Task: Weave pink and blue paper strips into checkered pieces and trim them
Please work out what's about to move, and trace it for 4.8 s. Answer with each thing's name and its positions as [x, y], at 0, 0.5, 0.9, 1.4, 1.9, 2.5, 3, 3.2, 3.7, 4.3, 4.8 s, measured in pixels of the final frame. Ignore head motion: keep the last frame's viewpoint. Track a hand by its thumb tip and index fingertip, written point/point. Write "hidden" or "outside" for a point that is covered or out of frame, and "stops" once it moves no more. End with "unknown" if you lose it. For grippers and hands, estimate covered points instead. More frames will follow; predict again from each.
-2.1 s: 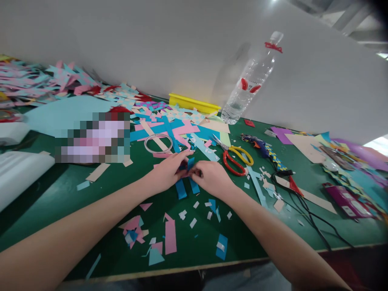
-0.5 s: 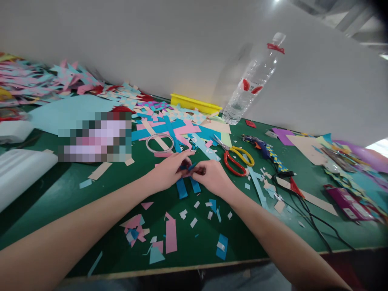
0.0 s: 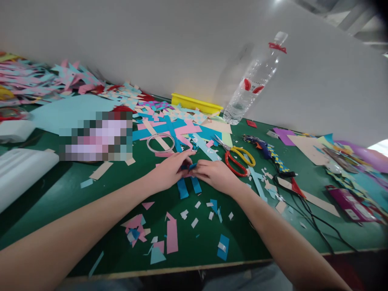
right hand: [194, 175]/[191, 175] [197, 173]/[195, 173] [197, 172]/[194, 172] [200, 170]/[195, 171] [199, 170]/[198, 173] [198, 172]/[199, 176] [198, 171]/[199, 175] [197, 172]/[198, 176] [198, 172]/[199, 176] [198, 173]/[199, 175] [198, 175]/[203, 175]

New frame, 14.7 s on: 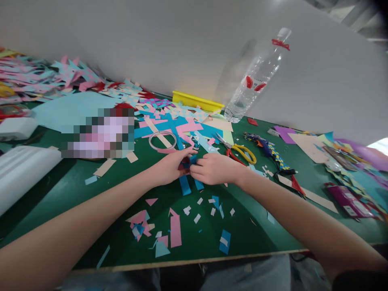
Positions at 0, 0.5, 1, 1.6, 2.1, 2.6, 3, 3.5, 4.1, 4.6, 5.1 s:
left hand: [191, 170]/[198, 153] [194, 170]/[198, 153] [194, 171]/[199, 154] [193, 170]/[197, 154] [194, 171]/[199, 154] [194, 170]/[200, 154] [195, 170]/[200, 154] [193, 170]/[197, 153] [191, 170]/[195, 160] [191, 170]/[192, 164] [194, 170]/[200, 154]
right hand: [196, 172]/[197, 173] [200, 167]/[199, 168] [197, 170]/[199, 172] [197, 169]/[198, 170] [199, 168]/[198, 169] [200, 173]/[197, 173] [197, 172]/[196, 175] [193, 173]/[198, 172] [191, 174]/[192, 166] [191, 174]/[198, 176] [194, 172]/[205, 175]

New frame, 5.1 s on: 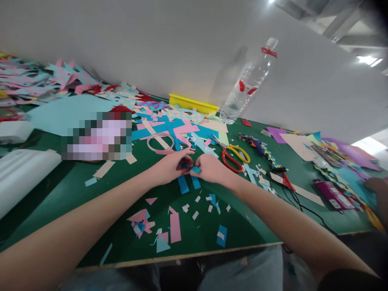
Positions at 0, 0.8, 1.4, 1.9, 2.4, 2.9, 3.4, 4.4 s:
left hand: [191, 170]/[197, 155] [192, 171]/[197, 156] [196, 168]/[197, 158] [192, 164]/[194, 162] [190, 165]/[193, 164] [188, 167]/[194, 158] stops
right hand: [192, 172]/[202, 174] [211, 155]/[206, 154] [211, 154]/[217, 165] [200, 175]/[198, 177] [199, 174]/[196, 176] [197, 176]/[191, 171] [197, 175]/[191, 172] [199, 175]/[195, 172]

